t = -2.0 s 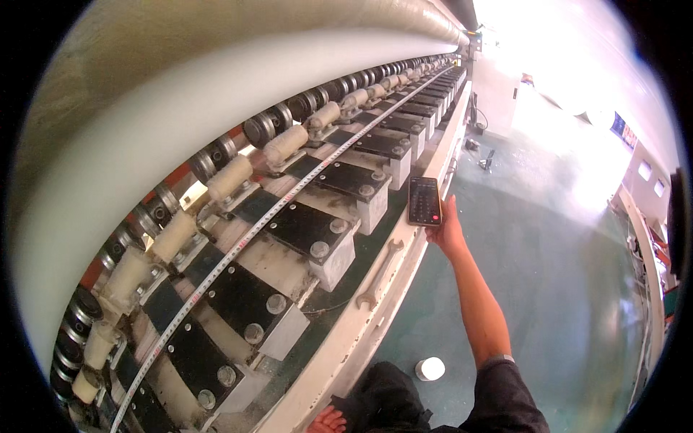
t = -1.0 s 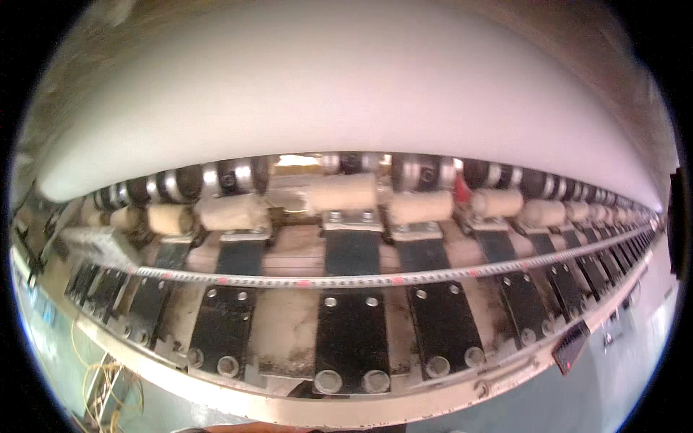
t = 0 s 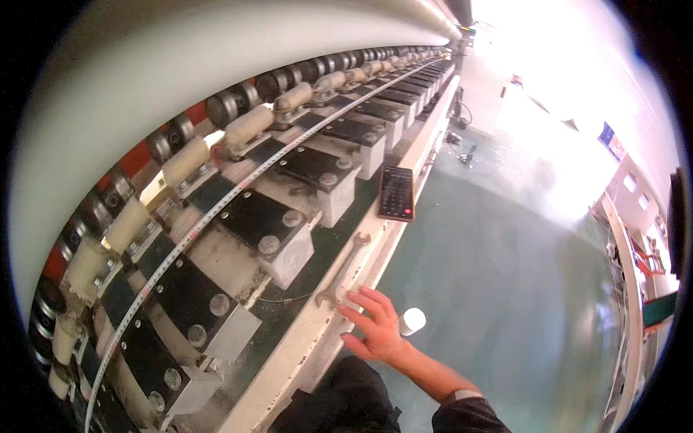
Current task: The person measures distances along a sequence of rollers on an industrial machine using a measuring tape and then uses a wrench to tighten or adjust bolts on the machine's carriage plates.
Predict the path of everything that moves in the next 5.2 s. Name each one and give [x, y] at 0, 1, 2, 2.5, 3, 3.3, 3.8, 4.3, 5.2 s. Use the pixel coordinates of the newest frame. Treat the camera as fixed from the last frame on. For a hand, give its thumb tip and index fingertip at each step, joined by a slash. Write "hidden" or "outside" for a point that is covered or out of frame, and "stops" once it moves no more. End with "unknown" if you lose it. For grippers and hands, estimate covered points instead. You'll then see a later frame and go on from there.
steel open-ended wrench: [343, 271] [351, 288] [284, 383] [239, 369] [239, 379] [250, 401] [238, 405] [247, 406] [246, 402]
black carriage plate with felt roller: [149, 357] [149, 357] [149, 357] [132, 336] [135, 336] [145, 340] [158, 339] [161, 339] [155, 342]
left hand: outside outside [90, 325]/[94, 299] [78, 255]/[109, 230] [81, 251]/[103, 225] [85, 257]/[104, 233] [107, 242]/[111, 239] [121, 245]/[118, 244] [115, 253]/[113, 243]
right hand: [343, 335]/[341, 308] [361, 295]/[341, 292] [276, 384]/[284, 386] [234, 369]/[240, 362] [234, 380]/[245, 377] [229, 370]/[231, 394] [218, 350]/[230, 373] [234, 341]/[228, 374] [228, 341]/[233, 369]

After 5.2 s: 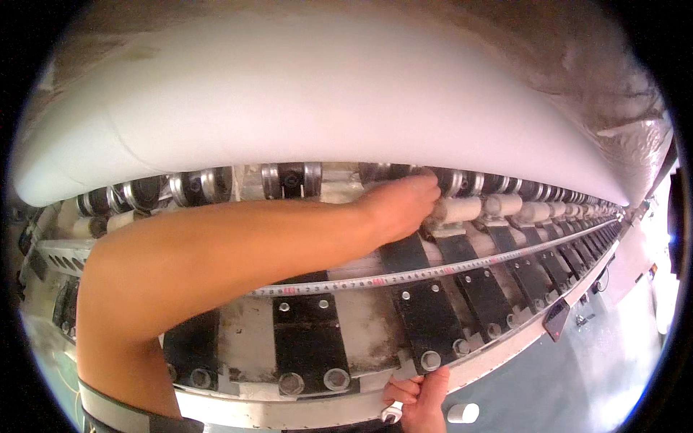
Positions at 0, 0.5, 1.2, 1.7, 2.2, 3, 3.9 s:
steel open-ended wrench: [403, 396] [402, 397] [398, 399] [399, 400] [450, 398] [442, 401] [443, 404]
left hand: [398, 213]/[398, 203] [407, 211]/[407, 200] [368, 281]/[353, 272] [378, 291]/[367, 278] stops
right hand: [432, 346]/[421, 368] [436, 346]/[424, 368] [428, 345]/[410, 356] [429, 345]/[419, 368] [464, 381]/[439, 401] [453, 378]/[441, 393] [451, 387]/[439, 407]

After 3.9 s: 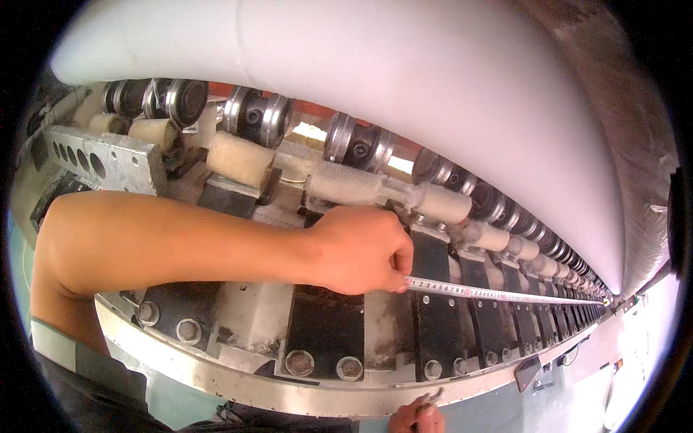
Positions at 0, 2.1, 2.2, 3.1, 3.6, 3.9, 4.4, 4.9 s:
steel open-ended wrench: [416, 419] [412, 428] [409, 427] [384, 424] [383, 424] [384, 425] [376, 424] [379, 429]
right hand: [430, 403]/[410, 421] [427, 421]/[392, 431] [424, 420]/[390, 431] [388, 409]/[375, 429] [389, 409]/[376, 429] [388, 411]/[375, 427] [377, 406]/[359, 423] [381, 412]/[365, 427]

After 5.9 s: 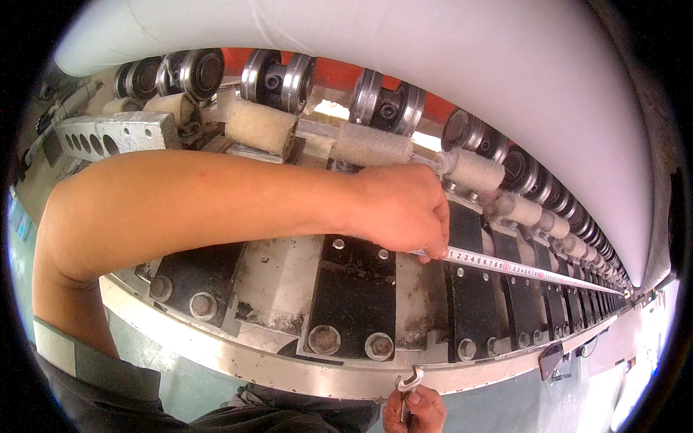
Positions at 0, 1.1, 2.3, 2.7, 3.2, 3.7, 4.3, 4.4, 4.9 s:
steel open-ended wrench: [405, 410] [404, 413] [404, 410] [405, 417] [405, 418] [385, 373] [385, 363] [390, 368] [400, 378]
white measuring tape: [500, 265] [499, 266] [500, 266] [493, 264] [482, 261] [502, 256] stops
left hand: [443, 255]/[430, 251] [441, 255]/[430, 253] [440, 255]/[429, 253] [433, 256]/[423, 252] [425, 258]/[422, 245] [456, 202]/[481, 198] [453, 187]/[459, 175] [455, 190]/[462, 178] [465, 196]/[472, 184]
right hand: [415, 394]/[392, 408] [411, 398]/[400, 418] [413, 393]/[395, 412] [410, 403]/[396, 422] [414, 405]/[395, 423] [416, 338]/[399, 347] [412, 326]/[393, 352] [415, 332]/[394, 356] [431, 331]/[408, 366]

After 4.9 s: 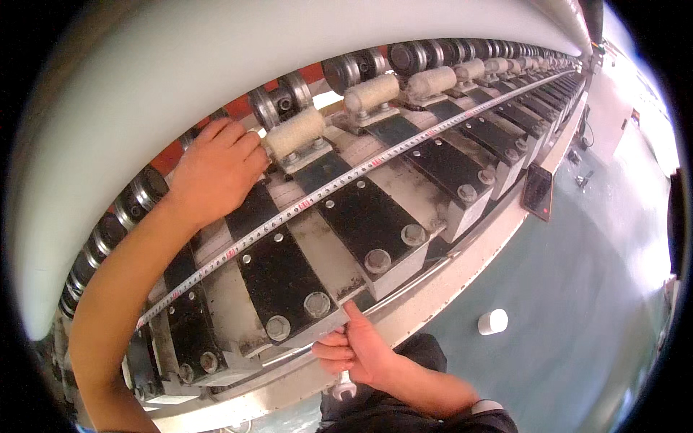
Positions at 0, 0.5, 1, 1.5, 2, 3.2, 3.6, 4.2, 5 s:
steel open-ended wrench: [344, 355] [350, 355] [348, 356] [343, 362] [339, 371] [371, 361] [371, 379] [326, 371] [327, 360]
left hand: [260, 171]/[254, 158] [259, 171]/[255, 158] [259, 171]/[257, 156] [255, 161]/[250, 148] [252, 148]/[250, 133] [247, 148]/[245, 132] [257, 151]/[255, 137] [254, 149]/[249, 135] [251, 150]/[247, 137]
right hand: [344, 294]/[342, 341] [342, 299]/[347, 338] [344, 297]/[348, 343] [340, 295]/[341, 335] [350, 314]/[323, 354] [333, 302]/[347, 342] [372, 321]/[350, 358] [343, 321]/[315, 348] [336, 322]/[320, 369]

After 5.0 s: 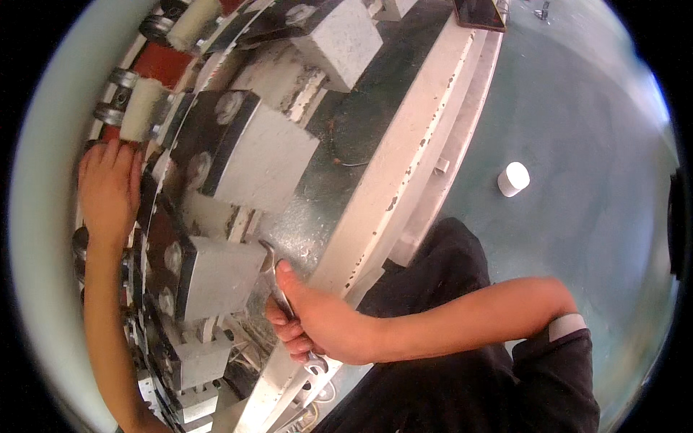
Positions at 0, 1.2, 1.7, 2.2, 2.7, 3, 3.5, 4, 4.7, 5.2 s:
steel open-ended wrench: [290, 309] [380, 272] [320, 206] [340, 190] [364, 139] [313, 133] [332, 138] [356, 88] [400, 105] [393, 51]
black carriage plate with felt roller: [206, 135] [206, 135] [206, 135] [211, 136] [213, 131] [206, 132] [208, 130] [216, 106] stops
left hand: [131, 155]/[124, 149] [140, 162]/[134, 157] [135, 158]/[128, 157] [132, 161]/[123, 138] [176, 108]/[181, 95] [174, 110]/[178, 98] [177, 100]/[181, 90] [196, 72]/[203, 71] [173, 101]/[183, 82] [221, 34]/[226, 28]
right hand: [280, 260]/[287, 322] [364, 234]/[349, 288] [299, 134]/[309, 174] [348, 115]/[315, 159] [295, 213]/[325, 104] [268, 208]/[283, 73] [280, 189]/[284, 83] [302, 153]/[315, 56] [317, 159]/[344, 59] [330, 88]/[364, 15]

